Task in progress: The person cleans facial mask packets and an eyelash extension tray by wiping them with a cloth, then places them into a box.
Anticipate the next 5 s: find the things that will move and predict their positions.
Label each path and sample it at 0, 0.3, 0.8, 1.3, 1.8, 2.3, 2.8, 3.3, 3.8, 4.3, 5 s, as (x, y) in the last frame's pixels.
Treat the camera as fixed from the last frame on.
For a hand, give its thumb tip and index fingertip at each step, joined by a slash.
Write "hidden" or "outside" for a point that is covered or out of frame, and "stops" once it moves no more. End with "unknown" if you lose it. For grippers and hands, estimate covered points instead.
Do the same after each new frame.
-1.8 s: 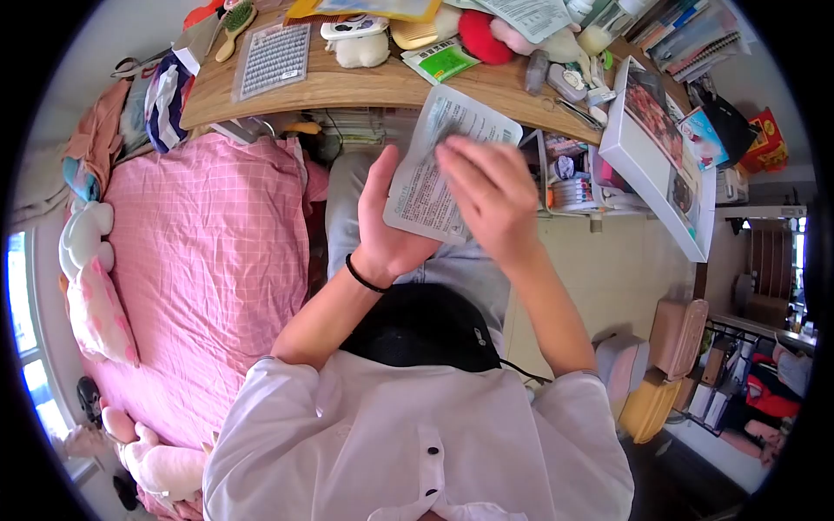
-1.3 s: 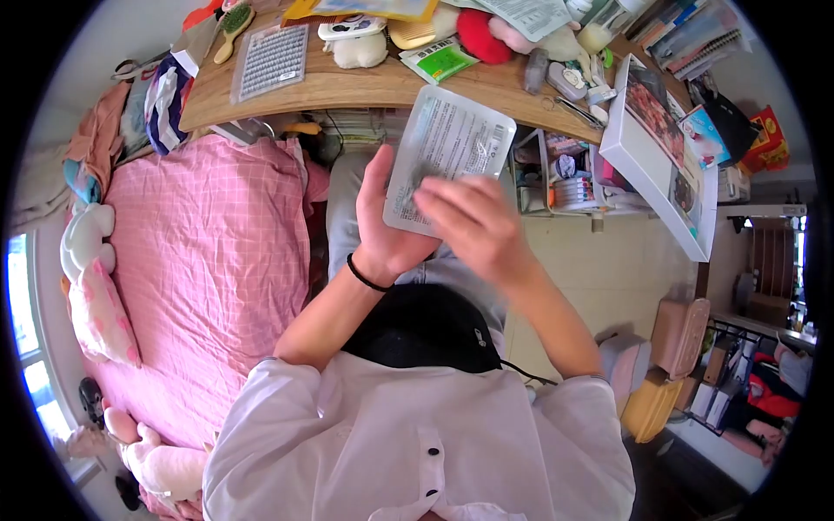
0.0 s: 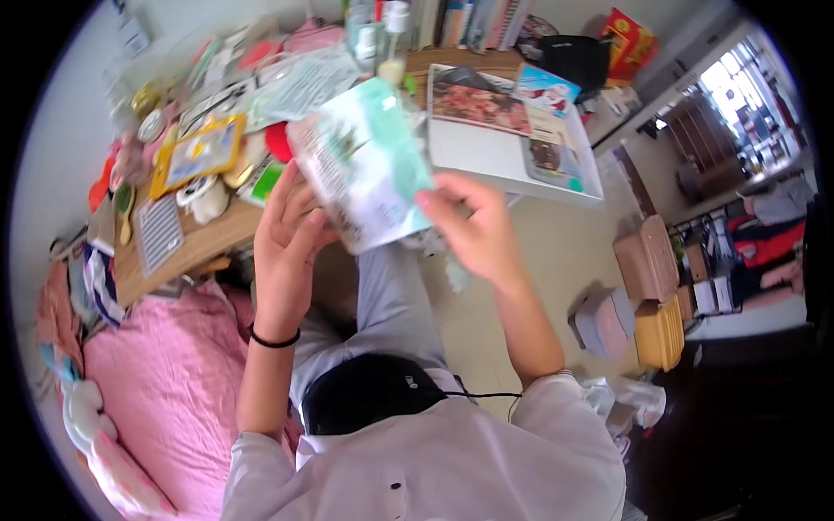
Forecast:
teal and silver facial mask packet: (361, 164) (575, 121) (557, 137) (550, 139) (544, 136) (547, 135) (546, 133) (548, 141) stops
teal and silver facial mask packet: (308, 82) (308, 82) (308, 82) (308, 82) (308, 82) (308, 82) (315, 89) (331, 126) (322, 250) (324, 285) (337, 308)
grey wiping cloth: (450, 260) (598, 185) (589, 197) (583, 201) hidden hidden hidden (398, 249) (374, 303) (382, 310) (391, 312)
left hand: (317, 212)/(298, 167) (336, 216)/(337, 181) (340, 231)/(360, 205) (340, 233)/(361, 217) (331, 226)/(354, 214) (326, 147)/(315, 107) (312, 129)/(310, 109) (237, 158)/(260, 135) (304, 270)/(309, 253) (299, 274)/(318, 286) (296, 276)/(321, 285)
right hand: (420, 202)/(416, 194) (604, 136)/(596, 130) (564, 151)/(577, 138) (547, 165)/(554, 149) (539, 135)/(544, 113) (531, 139)/(539, 118) (540, 121)/(553, 96) (375, 189)/(368, 167) (324, 271)/(314, 247) (330, 274)/(321, 266) (330, 274)/(325, 277)

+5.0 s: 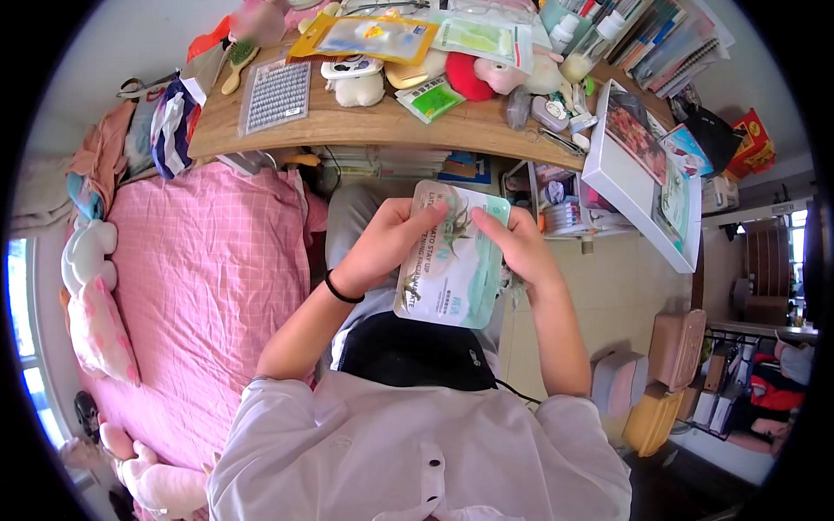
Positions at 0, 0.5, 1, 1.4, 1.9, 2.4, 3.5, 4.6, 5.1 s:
teal and silver facial mask packet: (452, 255) (441, 217) (454, 212) (457, 212) (461, 202) (450, 200) (446, 196) (453, 213) (452, 206)
grey wiping cloth: (512, 283) (532, 225) (471, 186) (475, 164) (414, 201) (407, 213) (447, 162) (462, 168) (460, 163)
left hand: (439, 204)/(454, 225) (389, 176)/(456, 170) (404, 173)/(461, 171) (412, 167)/(462, 168) (414, 170)/(467, 168) (399, 167)/(454, 155) (388, 167)/(440, 155) (410, 185)/(457, 181) (406, 181)/(453, 175)
right hand: (471, 219)/(459, 220) (550, 178)/(542, 171) (470, 207)/(465, 175) (467, 214)/(460, 174) (434, 249)/(413, 221) (422, 259)/(403, 230) (445, 206)/(435, 172) (472, 205)/(460, 172) (464, 212)/(449, 181)

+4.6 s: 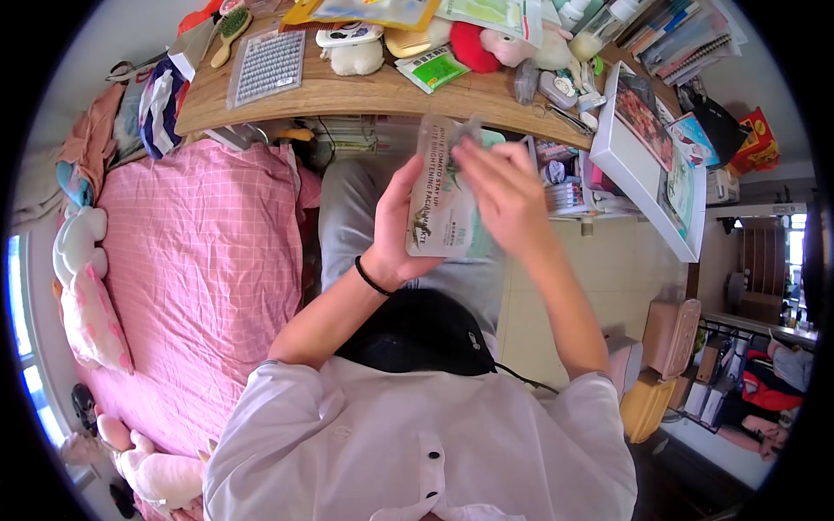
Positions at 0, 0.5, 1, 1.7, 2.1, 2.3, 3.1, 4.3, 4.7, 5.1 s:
teal and silver facial mask packet: (455, 188) (454, 181) (462, 189) (455, 203) (444, 176) (448, 189) (452, 172) (437, 186) (426, 168) (440, 178)
grey wiping cloth: (467, 141) (465, 135) (430, 168) (468, 119) (400, 205) (457, 134) (476, 141) (492, 142) (439, 215) (423, 222)
left hand: (410, 157)/(460, 154) (405, 153)/(456, 147) (408, 162)/(454, 158) (424, 159)/(465, 155) (400, 147)/(460, 137) (405, 154)/(456, 150) (404, 160)/(447, 152) (386, 164)/(443, 142) (379, 150)/(434, 126) (383, 156)/(448, 139)
right hand: (476, 180)/(464, 144) (468, 187)/(453, 153) (452, 210)/(431, 179) (472, 167)/(460, 131) (425, 241)/(401, 213) (464, 182)/(451, 145) (474, 185)/(465, 155) (482, 178)/(482, 153) (440, 245)/(430, 227) (437, 254)/(421, 234)

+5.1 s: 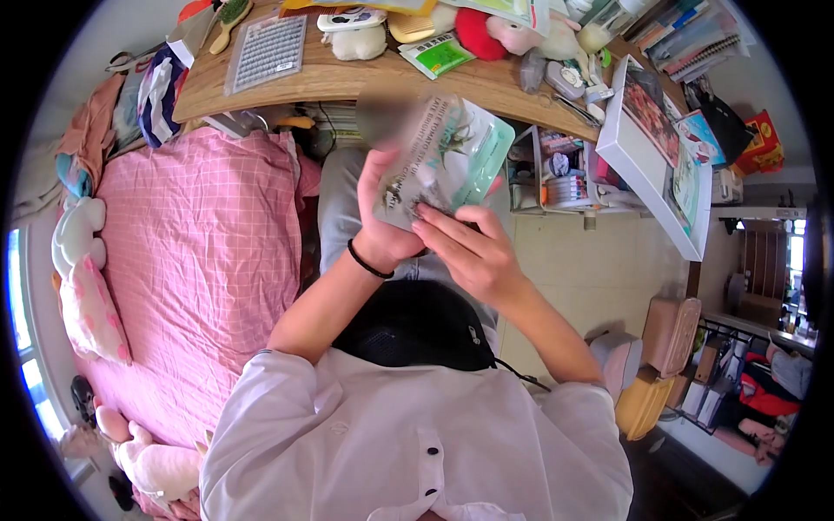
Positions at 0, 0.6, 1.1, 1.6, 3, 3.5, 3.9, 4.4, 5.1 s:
teal and silver facial mask packet: (443, 165) (442, 176) (451, 173) (450, 178) (450, 188) (453, 187) (455, 179) (448, 176) (426, 164)
grey wiping cloth: (425, 211) (480, 135) (449, 162) (418, 179) (474, 128) (482, 117) (449, 140) (434, 158) (480, 124)
left hand: (385, 142)/(452, 126) (387, 150)/(446, 137) (386, 146)/(445, 134) (413, 155)/(460, 148) (377, 138)/(452, 128) (395, 139)/(454, 118) (401, 146)/(468, 127) (402, 137)/(474, 116) (380, 140)/(443, 111)
right hand: (439, 244)/(422, 223) (477, 186)/(470, 152) (459, 202)/(442, 168) (435, 219)/(414, 191) (457, 168)/(463, 126) (468, 155)/(467, 118) (453, 180)/(443, 146) (442, 197)/(424, 169) (460, 171)/(451, 129)

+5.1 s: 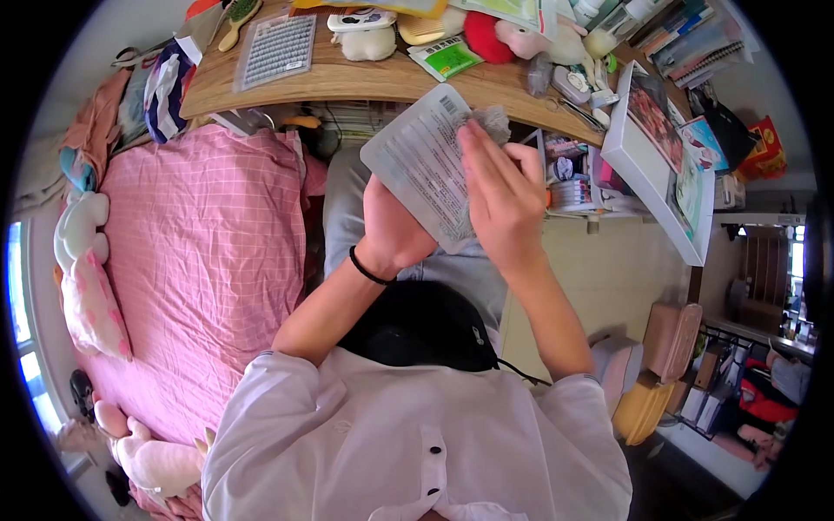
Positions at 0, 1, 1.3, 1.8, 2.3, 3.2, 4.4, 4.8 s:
teal and silver facial mask packet: (434, 165) (422, 155) (416, 141) (413, 142) (417, 142) (416, 143) (424, 221) (413, 251)
grey wiping cloth: (489, 126) (483, 128) (416, 190) (439, 172) (501, 129) (455, 183) (426, 187) (474, 225)
left hand: (389, 141)/(452, 113) (380, 128)/(449, 106) (366, 116)/(447, 90) (368, 111)/(445, 86) (351, 127)/(428, 96) (362, 123)/(432, 96) (413, 133)/(480, 121) (391, 149)/(437, 167)
right hand: (467, 172)/(460, 131) (468, 174)/(456, 139) (424, 226)/(403, 199) (442, 205)/(423, 178) (486, 169)/(481, 131) (455, 213)/(443, 186) (434, 231)/(415, 203) (477, 217)/(479, 180)

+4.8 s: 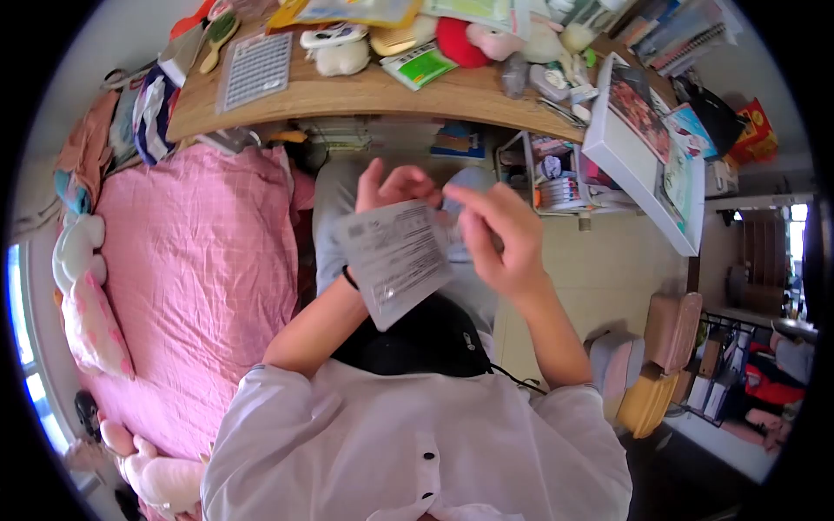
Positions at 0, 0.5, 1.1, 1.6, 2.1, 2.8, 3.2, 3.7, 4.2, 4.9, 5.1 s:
teal and silver facial mask packet: (395, 260) (576, 161) (691, 185) (684, 182) (680, 174) (673, 171) (673, 172) (683, 165) (685, 173) stops
white and green facial mask packet: (480, 9) (480, 9) (480, 9) (480, 9) (480, 9) (480, 9) (480, 9) (485, 6) (575, 90) (457, 182) (438, 178)
grey wiping cloth: (451, 232) (591, 250) (682, 267) hidden hidden hidden hidden hidden (629, 214) (534, 260) (572, 217)
left hand: (369, 161)/(415, 176) (481, 97)/(517, 121) (624, 162)/(625, 135) (580, 151)/(587, 152) (576, 151)/(584, 154) (567, 139)/(578, 148) (549, 115)/(553, 114) (465, 18)/outside (513, 60)/(563, 52) (410, 141)/(448, 137) (398, 143)/(436, 138)
right hand: (455, 224)/(454, 187) (588, 202)/(597, 186) (711, 216)/(704, 209) (709, 194)/(713, 198) (674, 178)/(683, 182) (669, 160)/(673, 144) (671, 156)/(672, 142) (690, 149)/(696, 131) (645, 141)/(611, 147) (511, 185)/(508, 202) (577, 165)/(565, 167)

